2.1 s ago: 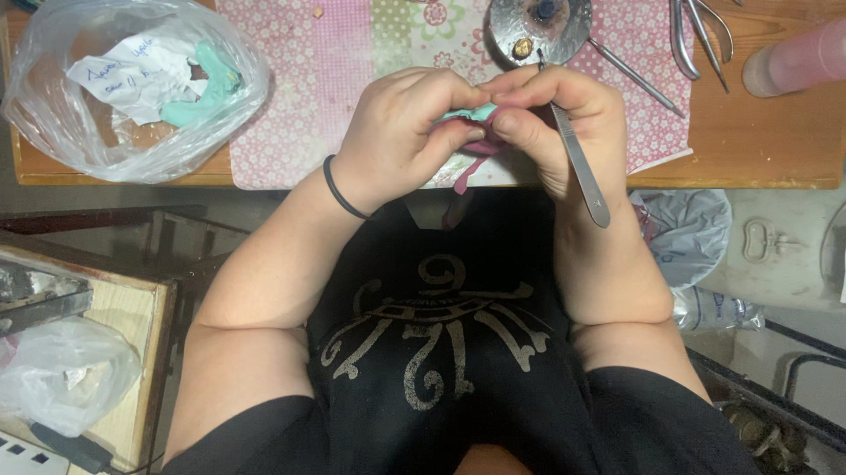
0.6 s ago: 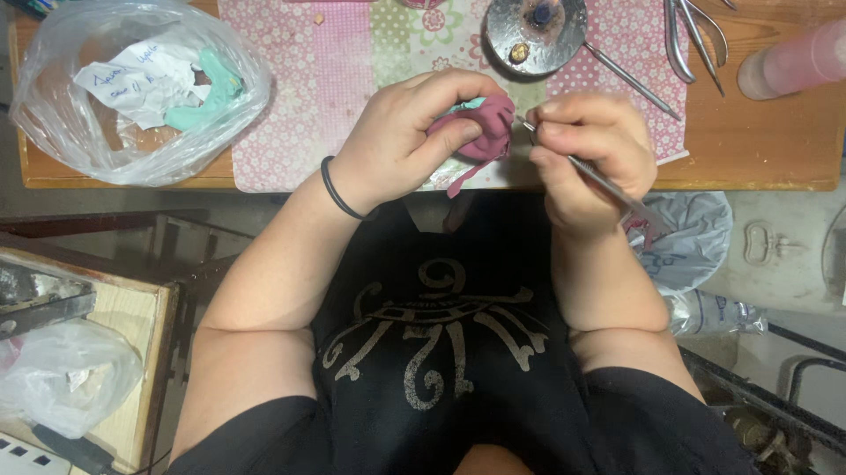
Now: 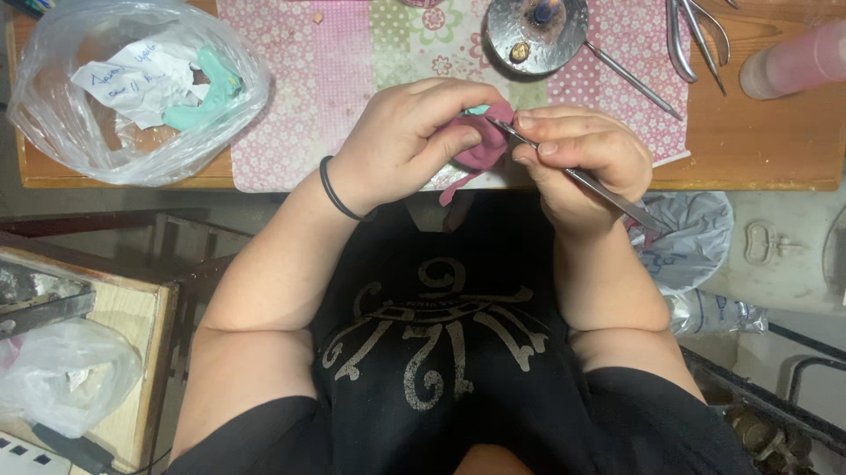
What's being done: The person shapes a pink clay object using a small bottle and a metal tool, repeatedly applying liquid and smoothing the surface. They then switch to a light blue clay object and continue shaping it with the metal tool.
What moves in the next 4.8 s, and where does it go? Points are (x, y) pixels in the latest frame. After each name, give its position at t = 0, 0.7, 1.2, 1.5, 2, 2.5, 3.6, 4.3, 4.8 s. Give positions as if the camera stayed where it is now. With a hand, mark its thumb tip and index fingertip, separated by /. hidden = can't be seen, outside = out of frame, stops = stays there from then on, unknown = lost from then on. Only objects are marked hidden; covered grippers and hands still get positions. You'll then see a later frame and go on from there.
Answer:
pink wax on teal dental model: (481, 135) (481, 138) (477, 128) (477, 129) (481, 139) (478, 133) (481, 133) (488, 115) (477, 114)
flat-handled metal scalpel: (582, 178) (573, 182) (566, 192) (564, 197) (599, 178) (572, 171) (841, 191) (628, 194) (579, 186)
small pink bottle with nozzle: (796, 62) (796, 62) (796, 62) (796, 62) (796, 62) (796, 62) hidden (607, 143) (546, 142)
left hand: (478, 123)/(500, 112) (479, 133)/(485, 112) (473, 120)/(479, 107) (475, 122)/(478, 104) (481, 133)/(485, 120) (484, 131)/(491, 98) (500, 126)/(500, 110) (504, 136)/(516, 96) (476, 146)/(468, 24)
right hand: (513, 151)/(547, 155) (522, 156)/(554, 161) (527, 162)/(551, 170) (530, 167)/(551, 173) (565, 155)/(584, 155) (518, 126)/(571, 137) (844, 114)/outside (570, 175)/(647, 160) (516, 166)/(594, 165)

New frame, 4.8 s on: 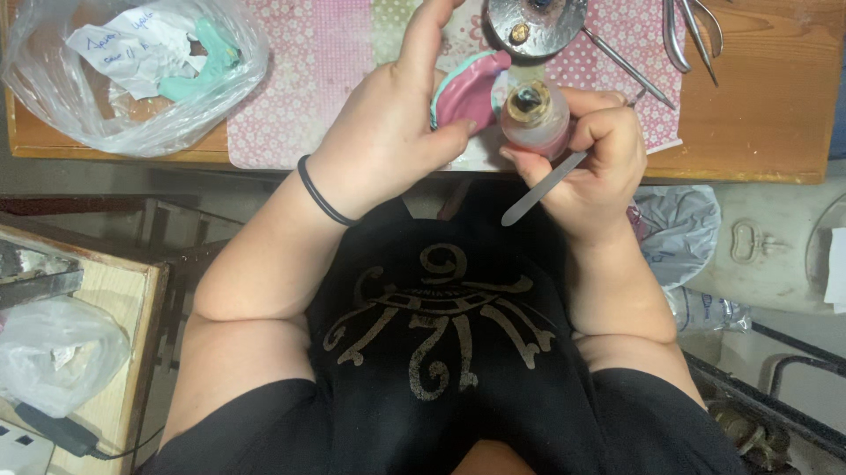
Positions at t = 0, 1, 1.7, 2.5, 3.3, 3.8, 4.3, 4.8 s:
pink wax on teal dental model: (467, 91) (486, 127) (478, 109) (479, 80) (479, 97) (473, 102) stops
flat-handled metal scalpel: (566, 166) (797, 122) (635, 166) (532, 155) (545, 149) (546, 153) stops
small pink bottle with nozzle: (534, 121) (808, 71) (791, 67) stops
left hand: (465, 124)/outside (496, 133)/(500, 105) (494, 99)/(485, 91) (470, 77)/(479, 58) (490, 93)/(488, 70) (491, 88)/(492, 72) (488, 85)/(488, 69) (484, 86)/(484, 72)
right hand: (505, 146)/(580, 145) (764, 77)/(831, 104) (617, 122)/(625, 104) (492, 117)/(516, 129) (503, 115)/(532, 132) (505, 118)/(532, 132) (507, 119)/(535, 135) (512, 122)/(540, 136)

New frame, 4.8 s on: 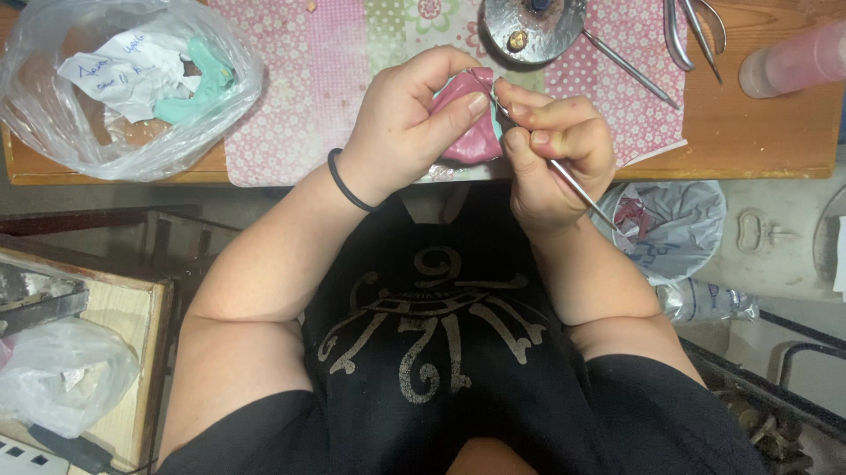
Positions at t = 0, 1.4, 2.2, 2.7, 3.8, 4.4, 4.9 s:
pink wax on teal dental model: (468, 116) (475, 135) (475, 96) (496, 82) (510, 95) (502, 100) (492, 119)
flat-handled metal scalpel: (555, 165) (830, 265) (721, 171) (600, 183) (585, 194) (705, 175) (812, 111)
small pink bottle with nozzle: (794, 61) (794, 61) (721, 104) (576, 121) (549, 137) (694, 105) (789, 53)
left hand: (485, 98)/(484, 82) (476, 88)/(500, 89) (483, 82)/(464, 59) (498, 135)/(480, 34) (508, 143)/(497, 58) (499, 153)/(498, 65) (488, 133)/(496, 87)
right hand: (514, 133)/(544, 147) outside (685, 125)/(761, 131) (535, 142)/(618, 149) (523, 156)/(589, 173) (665, 120)/(742, 135) (794, 55)/(840, 55)

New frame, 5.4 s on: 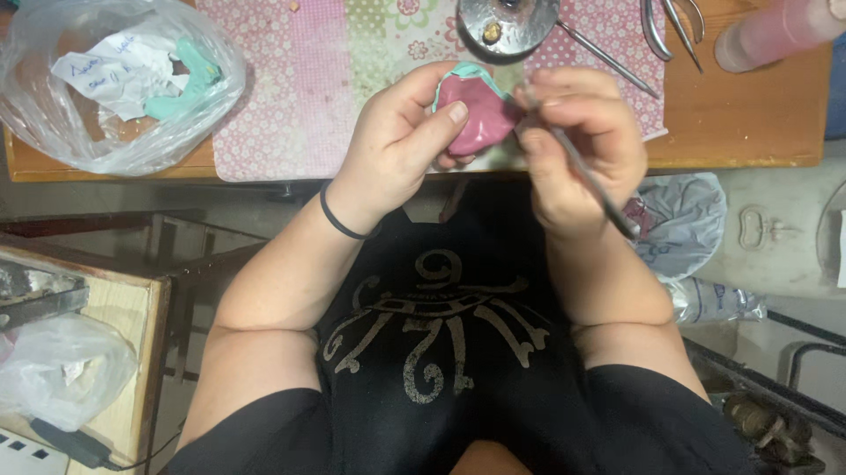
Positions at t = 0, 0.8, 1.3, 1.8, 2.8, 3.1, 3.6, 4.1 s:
pink wax on teal dental model: (473, 110) (453, 109) (453, 115) (448, 115) (445, 104) (444, 99) (446, 101) (443, 107)
flat-handled metal scalpel: (576, 161) (521, 162) (525, 170) (532, 175) (538, 176) (542, 172) (551, 180) (556, 188)
left hand: (465, 108)/(481, 78) (459, 109)/(476, 78) (457, 111)/(472, 86) (453, 121)/(459, 89) (443, 106)/(454, 88) (438, 105)/(451, 75) (449, 97)/(449, 77) (462, 109)/(449, 70)
right hand: (533, 126)/(545, 114) (479, 125)/(508, 140) (482, 135)/(516, 155) (480, 137)/(514, 162) (486, 138)/(512, 160) (489, 139)/(521, 157) (500, 146)/(535, 164) (523, 165)/(550, 170)

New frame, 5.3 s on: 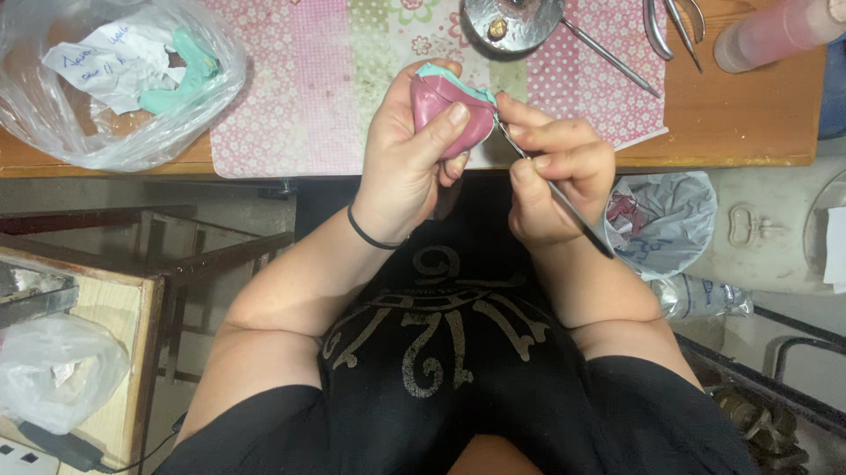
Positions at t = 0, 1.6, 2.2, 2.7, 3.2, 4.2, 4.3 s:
pink wax on teal dental model: (451, 110) (447, 109) (441, 98) (438, 99) (436, 102) (439, 88) (439, 88)
flat-handled metal scalpel: (551, 186) (757, 155) (602, 40) (620, 53) stops
thin double-ended metal carver: (683, 33) (683, 33) hidden hidden (622, 37) stops
left hand: (464, 105)/(451, 74) (436, 117)/(450, 82) (437, 107)/(439, 61) (400, 54)/(404, 46) (451, 158)/(436, 103) (443, 140)/(445, 82) (443, 137)/(445, 83)
right hand: (524, 165)/(547, 172) (737, 159)/(796, 120) (644, 43)/(628, 31) outside/(716, 5) (585, 9)/outside (612, 7)/(590, 10) (611, 7)/(589, 10)

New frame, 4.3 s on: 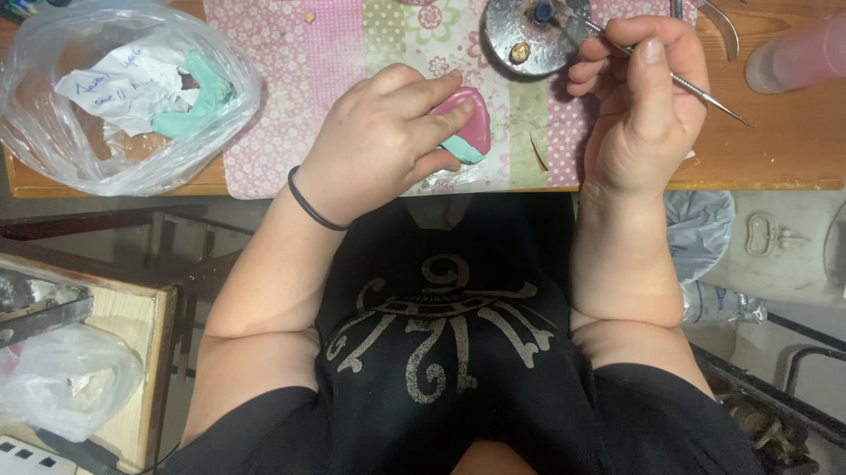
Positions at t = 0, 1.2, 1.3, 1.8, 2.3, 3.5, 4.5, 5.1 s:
thin double-ended metal carver: (658, 67) (657, 67) (656, 67) (655, 66) (659, 66) (567, 181) (636, 132) (651, 67)
left hand: (462, 161)/(465, 107) (464, 132)/(469, 113) (466, 145)/(460, 128) (459, 134)/(460, 124) (457, 139)/(460, 127) (466, 148)/(460, 136) (490, 156)/(452, 145) (464, 151)/(453, 145)
right hand: (646, 39)/(621, 38) (647, 38)/(622, 39) (646, 39)/(622, 40) (644, 39)/(621, 39) (653, 39)/(629, 37) (533, 156)/(561, 176) (603, 97)/(614, 93) (630, 26)/(613, 30)

